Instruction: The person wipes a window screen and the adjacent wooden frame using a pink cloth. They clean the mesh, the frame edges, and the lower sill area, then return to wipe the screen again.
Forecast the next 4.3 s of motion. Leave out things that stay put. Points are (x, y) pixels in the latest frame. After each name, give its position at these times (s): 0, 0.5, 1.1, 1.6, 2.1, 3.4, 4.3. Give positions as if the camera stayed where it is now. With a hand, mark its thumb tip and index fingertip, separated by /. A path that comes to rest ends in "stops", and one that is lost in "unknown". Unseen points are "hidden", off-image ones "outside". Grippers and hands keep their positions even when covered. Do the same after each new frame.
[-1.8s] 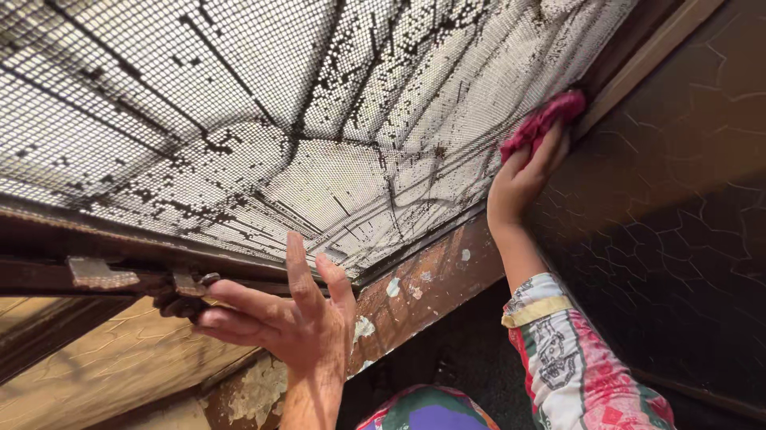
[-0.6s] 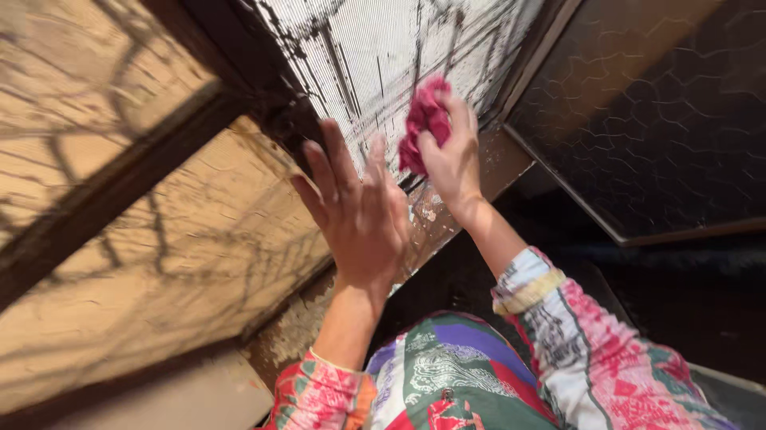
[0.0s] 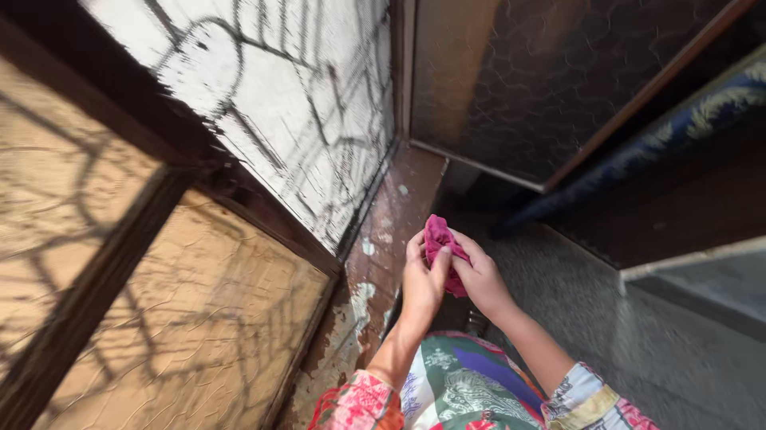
pink cloth: (443, 251) (418, 260) (423, 186) (409, 143) (408, 152) (387, 183) hidden
left hand: (447, 247)/(431, 227) (405, 261)/(412, 254) (413, 250)/(361, 264) stops
right hand: (452, 256)/(446, 229) (425, 277)/(416, 248) (420, 210)/(414, 191) (417, 151)/(409, 134) (418, 168)/(403, 150) (399, 200)/(386, 191) unknown

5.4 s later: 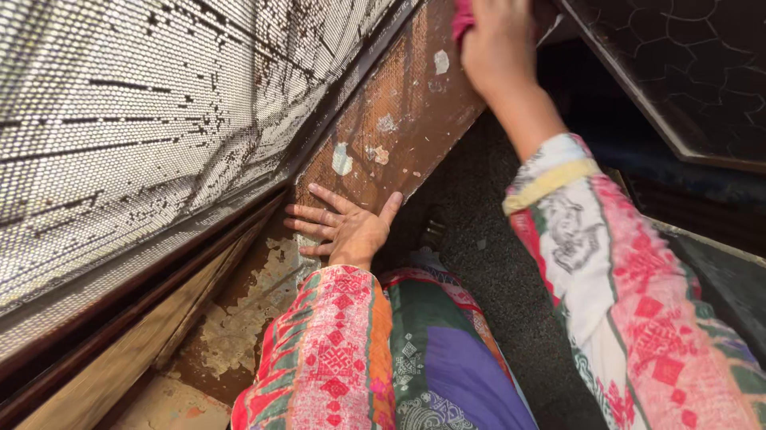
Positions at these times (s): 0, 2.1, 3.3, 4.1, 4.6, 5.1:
pink cloth: (464, 18) (484, 203) (537, 278) outside outside outside
left hand: (399, 196)/(307, 190) (358, 243)/(356, 193) (535, 282)/(539, 257) outside outside outside
right hand: (476, 27)/outside (465, 219)/(463, 206) (672, 422)/(687, 380) outside outside outside

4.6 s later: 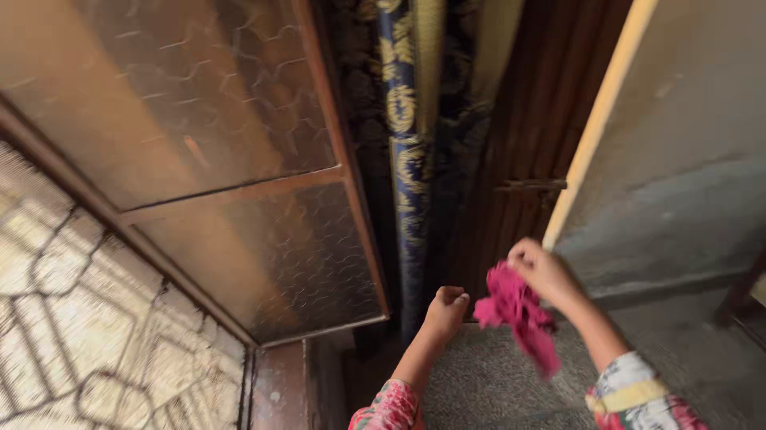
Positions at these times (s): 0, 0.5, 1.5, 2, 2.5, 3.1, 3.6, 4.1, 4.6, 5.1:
pink cloth: (517, 313) (521, 354) (496, 349) (473, 295) (354, 239) (137, 184) (213, 192) (292, 163) (50, 93) (103, 110)
left hand: (466, 298)/(461, 293) (477, 300)/(477, 297) (480, 316)/(464, 289) (441, 290)/(434, 269) (362, 249)/(344, 222) (206, 160)/(165, 149) (262, 205)/(250, 198) (313, 187)/(310, 174) (103, 79)/(33, 56) (142, 95)/(65, 72)
right hand: (509, 259)/(514, 259) (548, 302)/(546, 308) (504, 288)/(496, 286) (507, 258)/(498, 250) (370, 270)/(361, 248) (342, 114)/(351, 110) (343, 114)/(347, 122) (355, 115)/(355, 127) (357, 114)/(358, 131) (357, 114)/(353, 126)

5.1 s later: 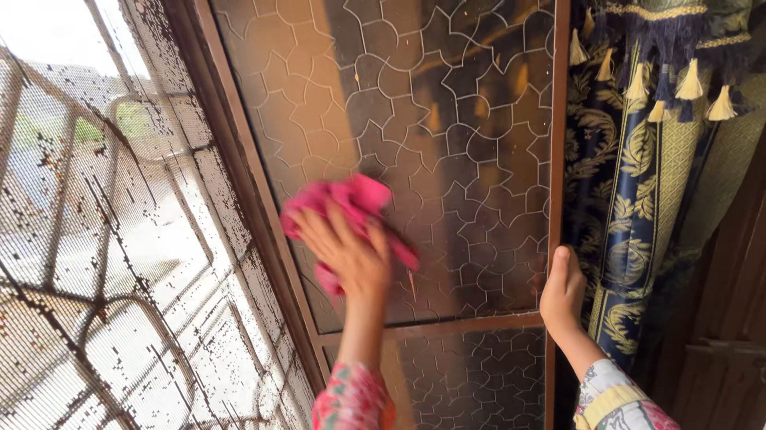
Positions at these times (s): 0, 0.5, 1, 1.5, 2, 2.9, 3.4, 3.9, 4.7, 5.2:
pink cloth: (343, 225) (437, 198) (364, 117) (278, 165) (270, 115) (222, 31) (373, 18) (199, 78) outside (268, 61)
left hand: (375, 215)/(331, 192) (452, 216)/(434, 165) (395, 132)/(356, 84) (319, 151)/(256, 123) (316, 116)/(265, 69) (266, 1)/outside (413, 33)/outside (244, 62)/(173, 17) outside (308, 68)/(263, 14)
right hand: (564, 249)/(548, 262) (557, 247)/(544, 262) (546, 253)/(535, 269) (502, 124)/(526, 94) (505, 110)/(531, 75) (503, 107)/(522, 71) (506, 108)/(525, 71) (506, 112)/(527, 78) (511, 114)/(530, 75) (517, 120)/(533, 86)

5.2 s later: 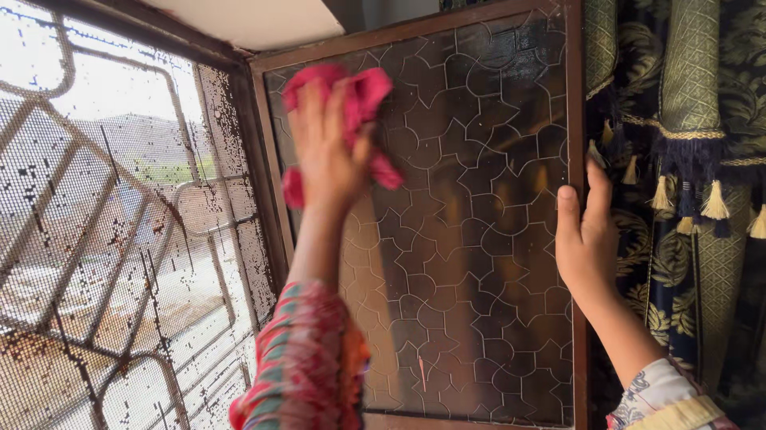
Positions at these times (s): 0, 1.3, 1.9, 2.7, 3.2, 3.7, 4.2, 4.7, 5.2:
pink cloth: (339, 119) (335, 158) (518, 171) (341, 307) (555, 344) (395, 343) (573, 367) (398, 361) (528, 388)
left hand: (372, 128)/(341, 83) (367, 158)/(335, 120) (540, 194)/(514, 140) (373, 295)/(343, 288) (586, 371)/(579, 321) (430, 340)/(390, 314) (599, 396)/(583, 342) (437, 368)/(398, 339) (578, 410)/(535, 361)
right hand: (566, 192)/(587, 161) (587, 205)/(588, 175) (588, 210)/(584, 177) (580, 282)/(587, 256) (611, 296)/(599, 311) (637, 319)/(622, 333) (640, 321)/(624, 318) (657, 330)/(631, 318) (649, 334)/(627, 326)

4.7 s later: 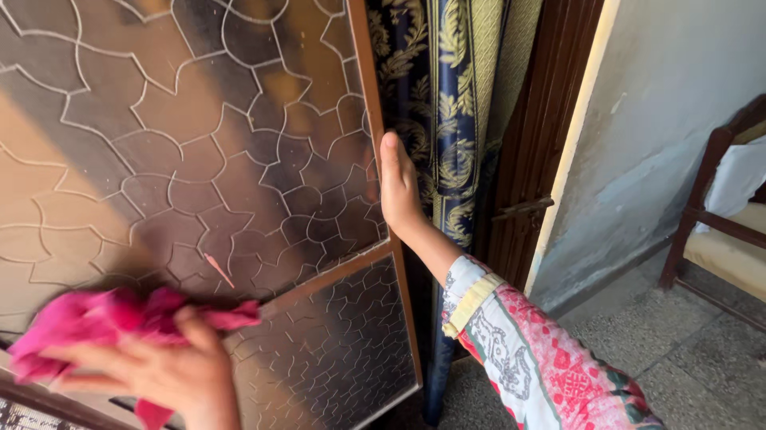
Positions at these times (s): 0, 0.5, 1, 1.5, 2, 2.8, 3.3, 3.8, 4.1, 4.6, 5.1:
pink cloth: (120, 334) (302, 257) (212, 317) (263, 291) (261, 279) (358, 206) (154, 361) (301, 269) (358, 250) (158, 377) (335, 283)
left hand: (188, 303)/(103, 305) (352, 249)/(299, 228) (263, 312)/(214, 294) (307, 284)/(271, 263) (294, 303)/(257, 266) (378, 227)/(355, 186) (208, 344)/(152, 336) (347, 278)/(305, 243) (381, 279)/(367, 244) (209, 360)/(164, 363) (375, 282)/(338, 252)
right hand: (392, 142)/(369, 136) (387, 149)/(368, 146) (388, 147)/(369, 140) (389, 146)/(372, 167) (390, 148)/(373, 168) (395, 145)/(371, 158) (397, 149)/(371, 163) (396, 149)/(373, 158) (393, 151)/(369, 154) (393, 171)/(374, 172) (387, 185)/(377, 191)

